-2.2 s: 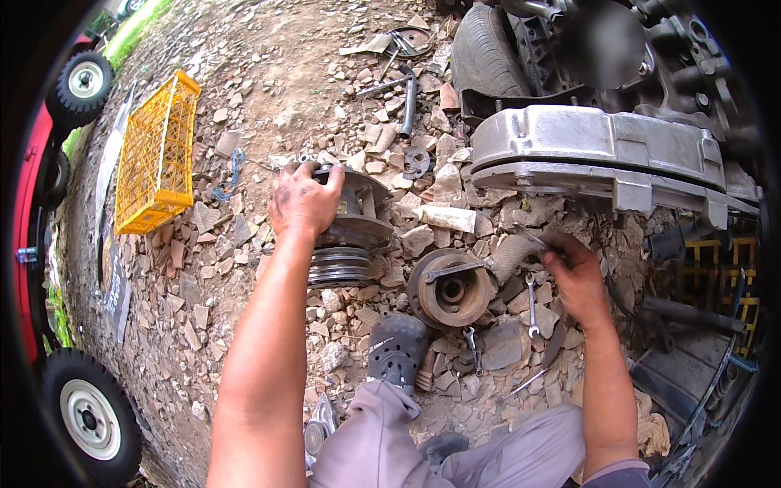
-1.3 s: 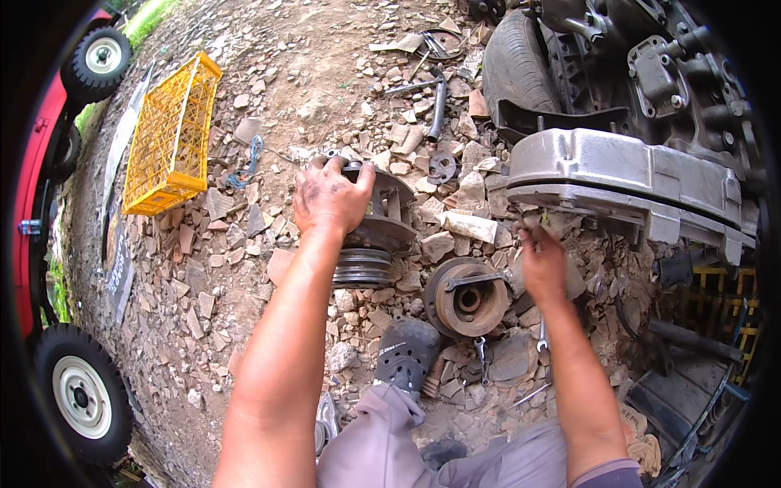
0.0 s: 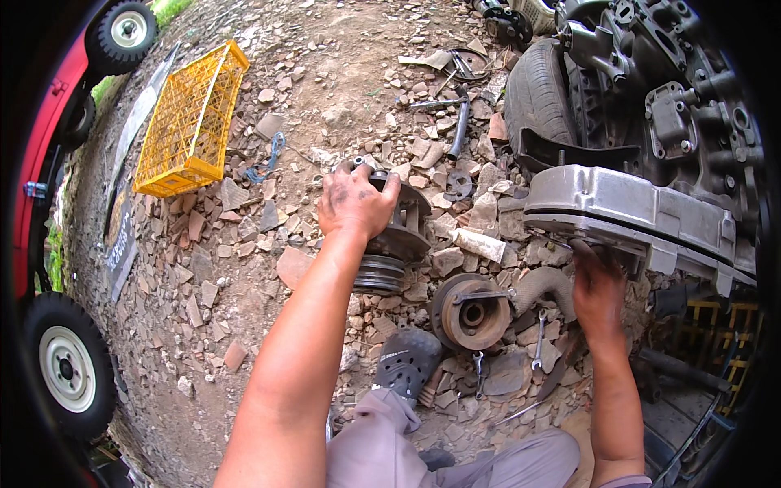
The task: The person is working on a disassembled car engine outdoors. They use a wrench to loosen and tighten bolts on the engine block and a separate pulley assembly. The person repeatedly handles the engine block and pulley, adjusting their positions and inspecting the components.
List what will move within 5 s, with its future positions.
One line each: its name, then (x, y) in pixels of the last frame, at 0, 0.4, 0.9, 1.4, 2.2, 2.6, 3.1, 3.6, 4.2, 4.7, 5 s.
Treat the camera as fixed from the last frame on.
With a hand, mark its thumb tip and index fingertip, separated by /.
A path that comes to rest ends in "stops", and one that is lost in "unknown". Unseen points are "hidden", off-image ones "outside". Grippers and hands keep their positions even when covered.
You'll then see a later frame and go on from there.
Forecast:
small shiny wrench: (569, 245) (539, 247) (531, 266) (569, 254) (531, 248) (530, 226) (513, 316) hidden hidden (478, 229) (526, 249)
right hand: (583, 262)/(577, 242) (532, 253)/(525, 248) (539, 271)/(526, 273) (587, 271)/(582, 253) (529, 253)/(525, 247) (536, 226)/(533, 217) (533, 326)/(529, 318) (562, 300)/(562, 280) (544, 275)/(549, 258) (479, 228)/(474, 218) (541, 266)/(533, 256)

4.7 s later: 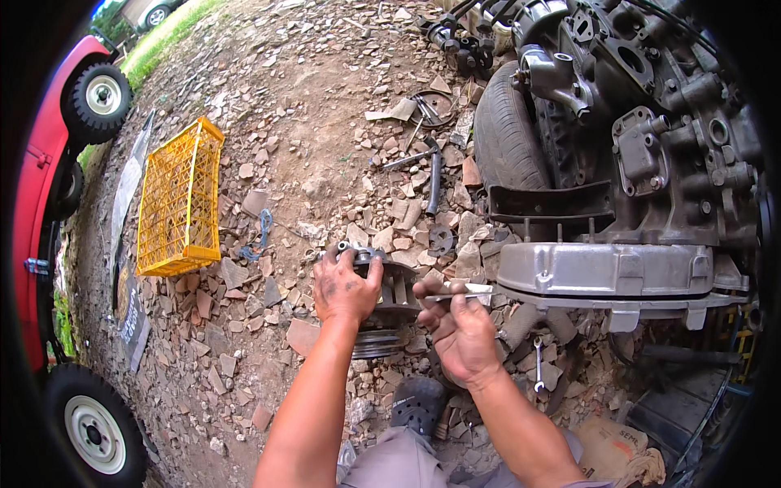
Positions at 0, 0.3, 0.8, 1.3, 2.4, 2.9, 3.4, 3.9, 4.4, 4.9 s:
small shiny wrench: (456, 295) (498, 316) (524, 318) (541, 298) (456, 315) (496, 334) (495, 350) (542, 298) hidden hidden
right hand: (457, 293)/(451, 287) (515, 325)/(505, 320) (546, 332)/(541, 318) (549, 300)/(546, 291) (484, 301)/(472, 303) (507, 330)/(492, 336) (498, 357)/(483, 362) (552, 302)/(552, 290) (542, 290)/(540, 287) (526, 282)/(527, 271)

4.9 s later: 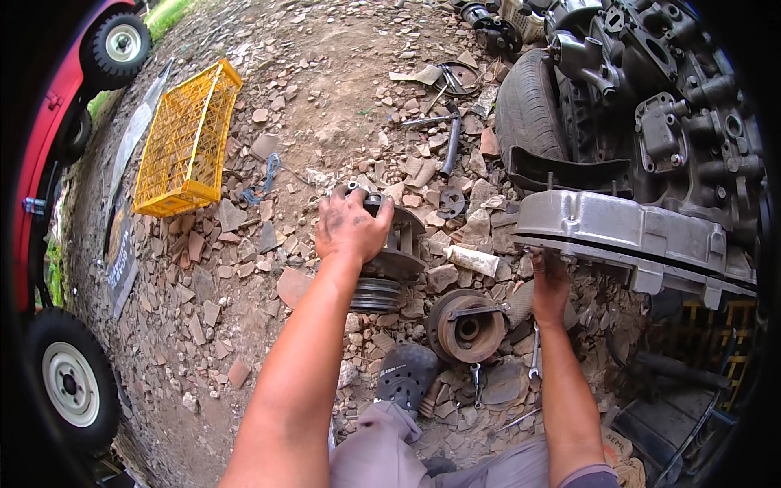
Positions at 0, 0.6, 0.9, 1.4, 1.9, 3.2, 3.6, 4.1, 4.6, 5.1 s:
small shiny wrench: hidden (511, 255) (515, 257) (495, 262) (479, 284) (525, 328) stops
left hand: (389, 204)/(360, 198) (390, 202)/(361, 197) (389, 203)/(361, 196) (390, 204)/(362, 198) (388, 201)/(360, 194) (604, 267)/(624, 184) (599, 267)/(614, 193) (648, 291)/(664, 187) (629, 256)/(644, 181) (634, 256)/(640, 183)
right hand: (539, 256)/(540, 246) (509, 256)/(502, 252) (504, 249)/(501, 251) (509, 242)/(499, 241) (491, 273)/(471, 284) (673, 285)/(681, 204) (666, 293)/(673, 212) (691, 275)/(708, 213) (676, 232)/(679, 206) (684, 227)/(681, 229)

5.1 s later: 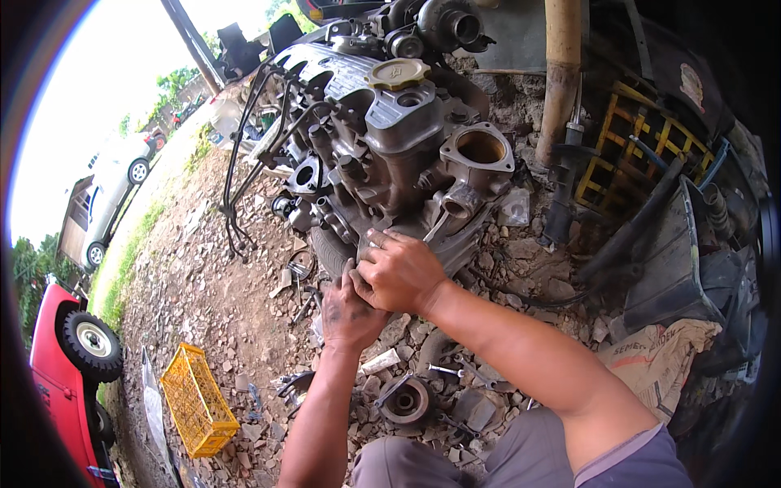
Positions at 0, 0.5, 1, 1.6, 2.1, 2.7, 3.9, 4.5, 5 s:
larger steel open-end wrench: (480, 375) (480, 375) (480, 375) (480, 375) (480, 375) (480, 375) (480, 375) (480, 375) (461, 374)
left hand: (389, 299)/(353, 264) (389, 303)/(356, 262) (388, 302)/(342, 261) (357, 299)/(318, 270) (313, 304)/(289, 292) (338, 316)/(315, 304) (346, 314)/(301, 285) (361, 294)/(320, 267) (366, 302)/(323, 270)
right hand: (354, 277)/(370, 268) (364, 281)/(372, 272) (584, 336)/(583, 331) (535, 386)/(533, 384) (515, 378)/(514, 369) (453, 274)/(439, 295) (503, 317)/(503, 318) (493, 386)/(494, 384) (473, 385)/(470, 379)

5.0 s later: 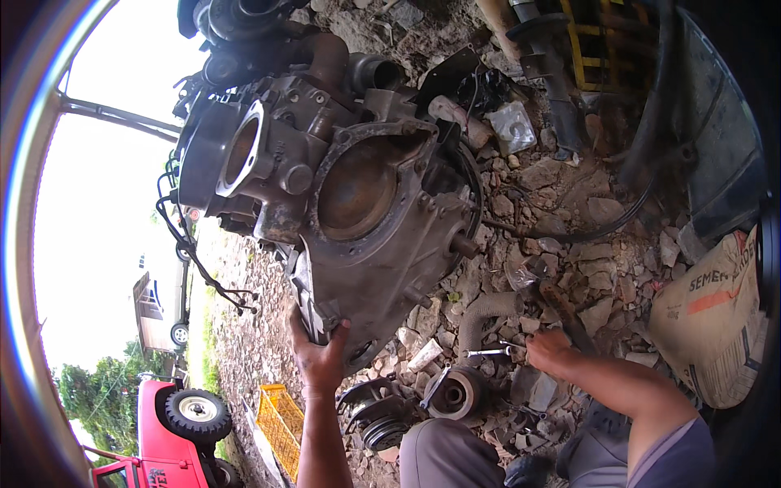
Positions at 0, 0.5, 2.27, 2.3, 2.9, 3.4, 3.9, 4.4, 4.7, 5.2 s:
small shiny wrench: (489, 353) (489, 353) (489, 353) (489, 353) (505, 283) (485, 234) (480, 229) (480, 216) stops
larger steel open-end wrench: (517, 346) (510, 273) (545, 345) stops
right hand: (535, 354)/(533, 346) (517, 287)/(511, 284) (527, 377)/(525, 375) (522, 374)/(521, 370) (506, 294)/(507, 286) (486, 244)/(488, 240) (476, 238)/(477, 234) (493, 221)/(486, 213) (500, 229)/(487, 214) (510, 207)/(490, 195)

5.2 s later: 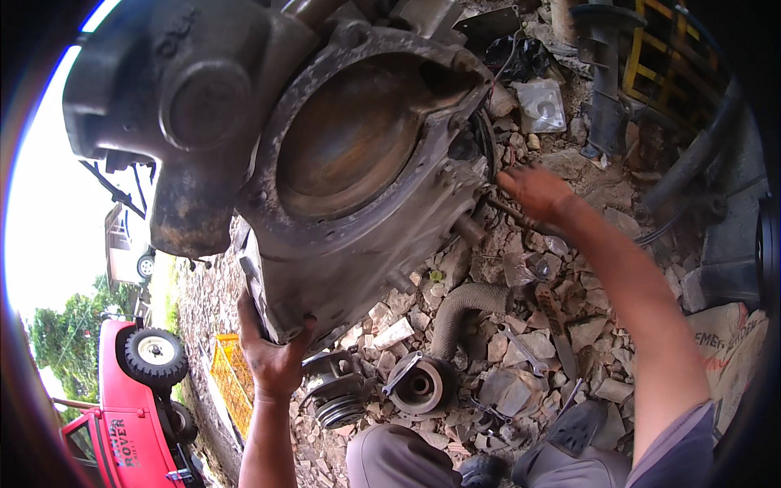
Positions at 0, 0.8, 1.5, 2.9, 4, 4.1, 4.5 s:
small shiny wrench: (492, 189) (502, 170) (476, 213) (542, 141) (481, 132) (489, 138) (491, 149)
left hand: (309, 320)/(264, 280) (319, 322)/(265, 274) (321, 308)/(268, 265) (316, 307)/(268, 267) (319, 315)/(269, 271) stops
right hand: (523, 193)/(503, 173) (521, 136)/(520, 138) (464, 265)/(450, 250) (543, 140)/(540, 155) (481, 139)/(489, 136) (490, 150)/(497, 144) (484, 177)/(493, 169)

